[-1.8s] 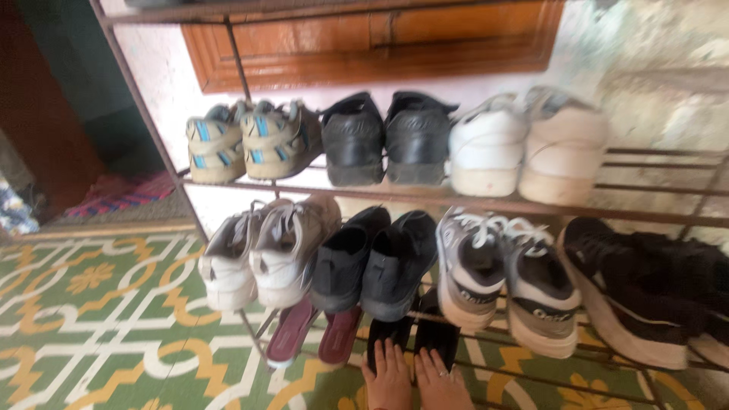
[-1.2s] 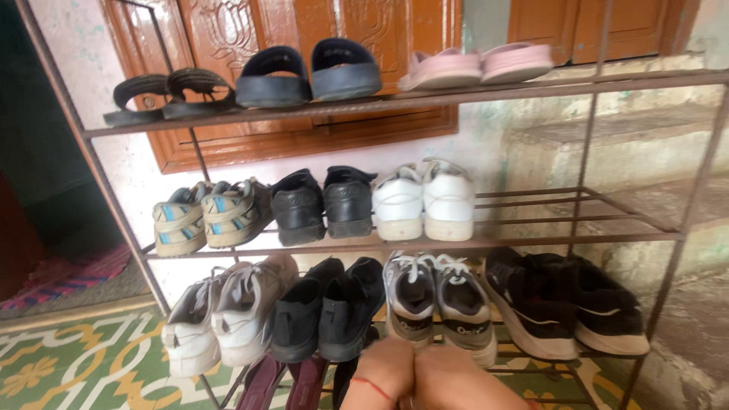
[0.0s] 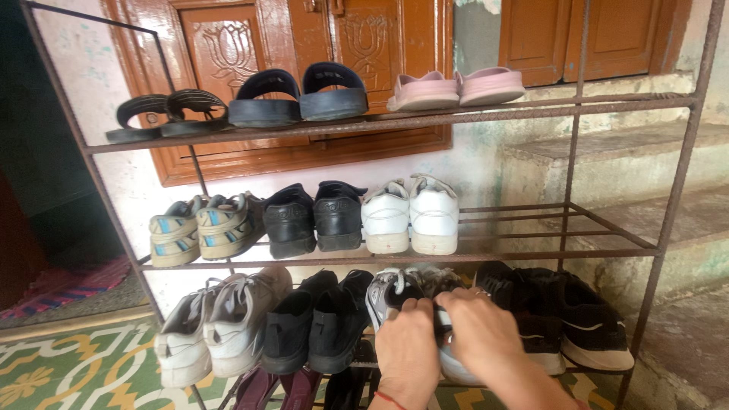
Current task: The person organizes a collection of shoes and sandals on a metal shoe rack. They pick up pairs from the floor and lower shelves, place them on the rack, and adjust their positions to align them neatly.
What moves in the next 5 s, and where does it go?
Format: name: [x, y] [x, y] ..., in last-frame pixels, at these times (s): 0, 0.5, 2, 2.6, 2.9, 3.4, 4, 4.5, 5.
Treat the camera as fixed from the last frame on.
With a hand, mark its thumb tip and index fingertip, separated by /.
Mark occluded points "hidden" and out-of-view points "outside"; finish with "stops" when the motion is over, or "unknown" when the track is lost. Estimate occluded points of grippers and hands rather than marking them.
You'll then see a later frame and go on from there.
grey and white Ogiy sneaker: [390, 298] [409, 336] [501, 207] [499, 217] stops
grey and white Ogiy sneaker: [450, 313] [505, 338] [537, 202] [566, 212] stops
white leather shoe: [386, 219] [386, 219] [386, 219] [393, 204] [395, 207] [398, 208] [395, 209] [400, 321] [427, 353]
white leather shoe: [434, 216] [434, 216] [434, 216] [428, 217] [431, 216] [445, 218] [459, 218] [500, 303] [478, 337]
left hand: [422, 328]/[424, 315] [493, 369]/[490, 356] [492, 221]/[495, 178] [404, 226]/[399, 197] [404, 222]/[399, 198] [413, 222]/[415, 200] [411, 233]/[410, 206] [409, 333]/[404, 293] [428, 344]/[436, 320]
right hand: [459, 342]/[443, 303] [553, 394]/[525, 336] [522, 203]/[546, 167] [425, 227]/[430, 190] [428, 219]/[433, 190] [443, 217]/[450, 187] [469, 214]/[480, 180] [516, 293]/[513, 245] [464, 329]/[463, 299]

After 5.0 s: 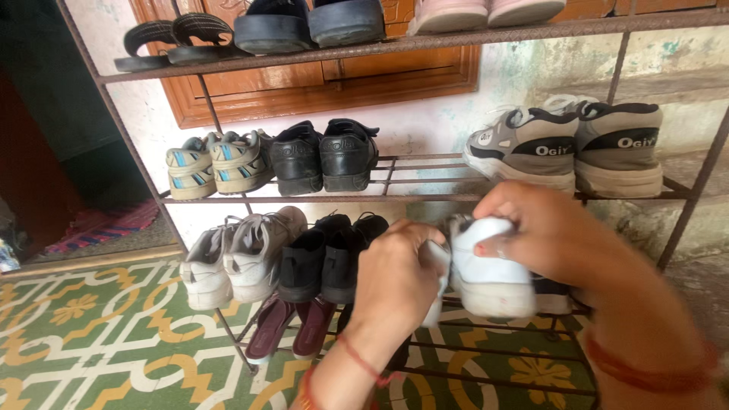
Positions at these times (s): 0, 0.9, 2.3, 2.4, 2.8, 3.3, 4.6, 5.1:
white leather shoe: [434, 273] [412, 253] [422, 277] stops
white leather shoe: [490, 268] [462, 278] [473, 274] stops
black fabric lace-up shoe: [305, 260] [305, 260] [302, 234] [298, 229] [279, 245] [184, 270] [393, 125] [390, 114]
black fabric lace-up shoe: [347, 256] [347, 256] [343, 235] [346, 233] [321, 255] [334, 260] [461, 148] [484, 122]
left hand: [435, 263]/[444, 239] [424, 277]/[427, 260] [299, 272]/[300, 243] [296, 272]/[297, 235] [255, 283]/[271, 236] [187, 365]/[192, 255] [413, 175]/[429, 134] [394, 153]/[390, 129]
right hand: [473, 250]/[476, 222] [440, 257]/[438, 242] [333, 283]/[320, 242] [333, 281]/[320, 236] [330, 305]/[318, 238] [357, 352]/[335, 248] [456, 207]/[459, 151] [472, 178]/[501, 137]

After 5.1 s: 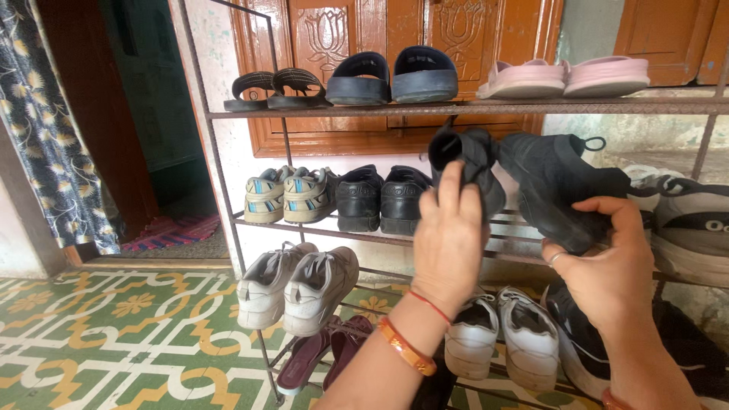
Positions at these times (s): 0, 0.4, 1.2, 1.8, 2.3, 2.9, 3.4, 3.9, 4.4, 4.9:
grey and white Ogiy sneaker: [640, 188] [640, 188] [640, 188] [640, 188] [640, 188] [680, 214] [547, 228] [322, 343] [360, 298] [366, 274]
grey and white Ogiy sneaker: [693, 228] [693, 228] [693, 228] [693, 228] [702, 233] outside outside [475, 356] [405, 308] [407, 281]
black fabric lace-up shoe: [465, 173] [452, 198] [453, 199] [448, 203] [448, 212] stops
black fabric lace-up shoe: [558, 188] [515, 213] [513, 205] stops
left hand: [470, 216]/[469, 193] [464, 240]/[463, 223] [479, 259]/[483, 190] [508, 240]/[515, 184] [603, 233]/[596, 194] [681, 285]/[665, 172] [546, 334]/[494, 143] outside/[310, 279] [357, 343]/[356, 291] [370, 318]/[371, 273]
right hand: [546, 248]/[581, 212] [511, 266]/[513, 223] [508, 274]/[519, 199] [564, 222]/[581, 183] [682, 236]/[698, 180] outside outside [448, 349]/[480, 309] [388, 308]/[410, 293] [388, 313]/[401, 294]

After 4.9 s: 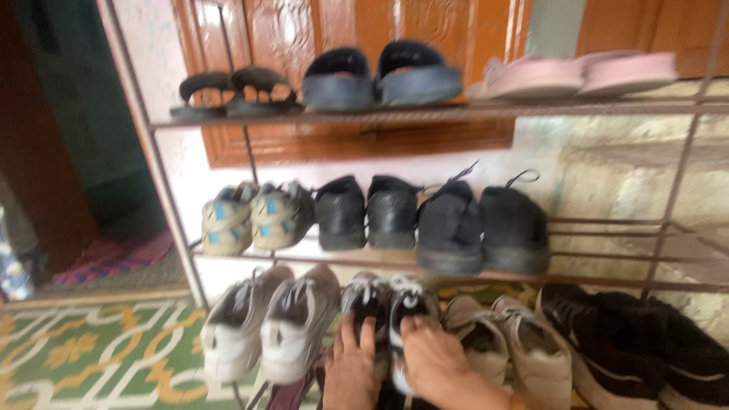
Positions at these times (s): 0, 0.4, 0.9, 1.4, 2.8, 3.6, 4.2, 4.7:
grey and white Ogiy sneaker: [364, 310] [366, 337] stops
grey and white Ogiy sneaker: [412, 313] [417, 344] stops
black fabric lace-up shoe: [450, 230] [453, 213] [473, 217] [584, 224] [580, 233] stops
black fabric lace-up shoe: [513, 230] [506, 216] [530, 217] [674, 230] [700, 244] stops
black leather strap shoe: [341, 213] [341, 213] [341, 213] [341, 213] [384, 197] [421, 231] stops
black leather strap shoe: [392, 212] [392, 212] [392, 212] [392, 212] [433, 211] [484, 230] stops
beige sneaker with blue stripes: [227, 221] [227, 221] [227, 221] [227, 221] [227, 221] [227, 221] [226, 211] [265, 198]
beige sneaker with blue stripes: [280, 216] [280, 216] [280, 216] [280, 216] [280, 216] [272, 217] [267, 217] [306, 219]
left hand: [374, 363]/[370, 308] [455, 294]/[466, 233] [494, 272]/[503, 232] [651, 286]/[651, 248] [391, 212]/[380, 181] [315, 202]/[306, 171] [238, 223]/[209, 206] [266, 220]/[244, 194]
right hand: [396, 356]/[408, 330] [485, 242]/[507, 181] [533, 254]/[554, 218] [712, 270]/[725, 222] [428, 209]/[439, 180] [393, 204]/[408, 170] [252, 252]/[263, 200] [292, 238]/[301, 200]

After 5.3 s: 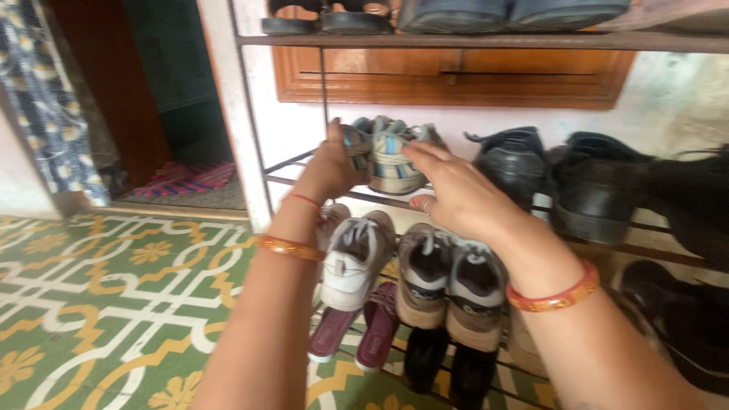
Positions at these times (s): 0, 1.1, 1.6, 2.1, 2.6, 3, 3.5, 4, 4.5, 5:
white leather shoe: [526, 342] [582, 307] [595, 281] [626, 307] [626, 307] [626, 307] [626, 307] [626, 307] [626, 307] [612, 305]
white leather shoe: hidden [648, 333] [644, 309] [668, 318] [668, 318] [668, 318] [668, 318] [668, 318] [676, 308] [648, 324]
beige sneaker with blue stripes: [357, 146] [375, 151] stops
beige sneaker with blue stripes: [401, 157] [437, 159] stops
black sneaker with white sole: [678, 325] [678, 325] [678, 325] [700, 301] [703, 302] [728, 311] outside outside outside outside
left hand: [368, 180]/[335, 116] [576, 366]/[559, 335] [576, 308]/[571, 309] outside outside outside outside outside [645, 329]/[639, 312] [576, 321]/[580, 313]
right hand: [412, 201]/[404, 144] [646, 377]/[627, 316] [633, 333]/[613, 310] outside outside outside outside outside [696, 325]/[697, 314] [654, 354]/[635, 315]

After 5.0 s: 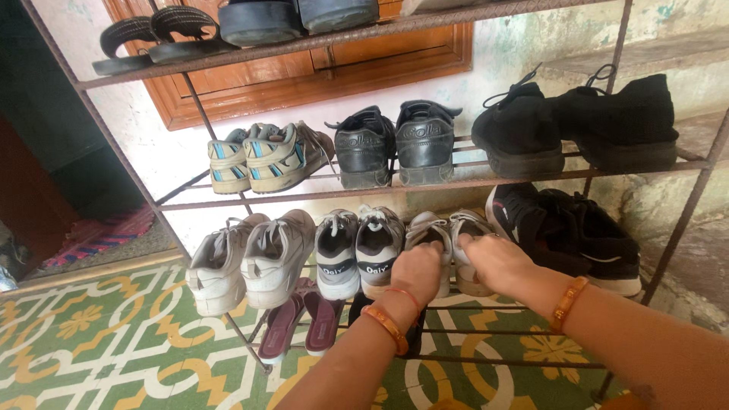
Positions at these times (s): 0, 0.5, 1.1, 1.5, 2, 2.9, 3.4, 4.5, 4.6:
grey and white Ogiy sneaker: [337, 255] [337, 255] [337, 255] [337, 255] [325, 232] [297, 295] outside [455, 306] [454, 304]
grey and white Ogiy sneaker: [378, 251] [378, 251] [378, 251] [378, 251] [370, 246] [365, 314] outside [499, 315] [497, 313]
white leather shoe: [428, 245] [427, 249] [426, 243] [429, 239] [419, 257] stops
left hand: [431, 264]/[434, 256] [428, 273]/[434, 265] [430, 274]/[440, 255] [444, 275]/[448, 262] [349, 260]/[338, 242] [319, 351]/[322, 325] [367, 408]/[369, 386] [465, 341]/[470, 315] [463, 340]/[468, 316]
right hand: [484, 272]/[469, 245] [486, 284]/[479, 250] [480, 277]/[483, 241] [487, 276]/[479, 244] [372, 283]/[363, 229] [366, 355]/[360, 318] outside [517, 338]/[506, 324] [522, 336]/[503, 319]

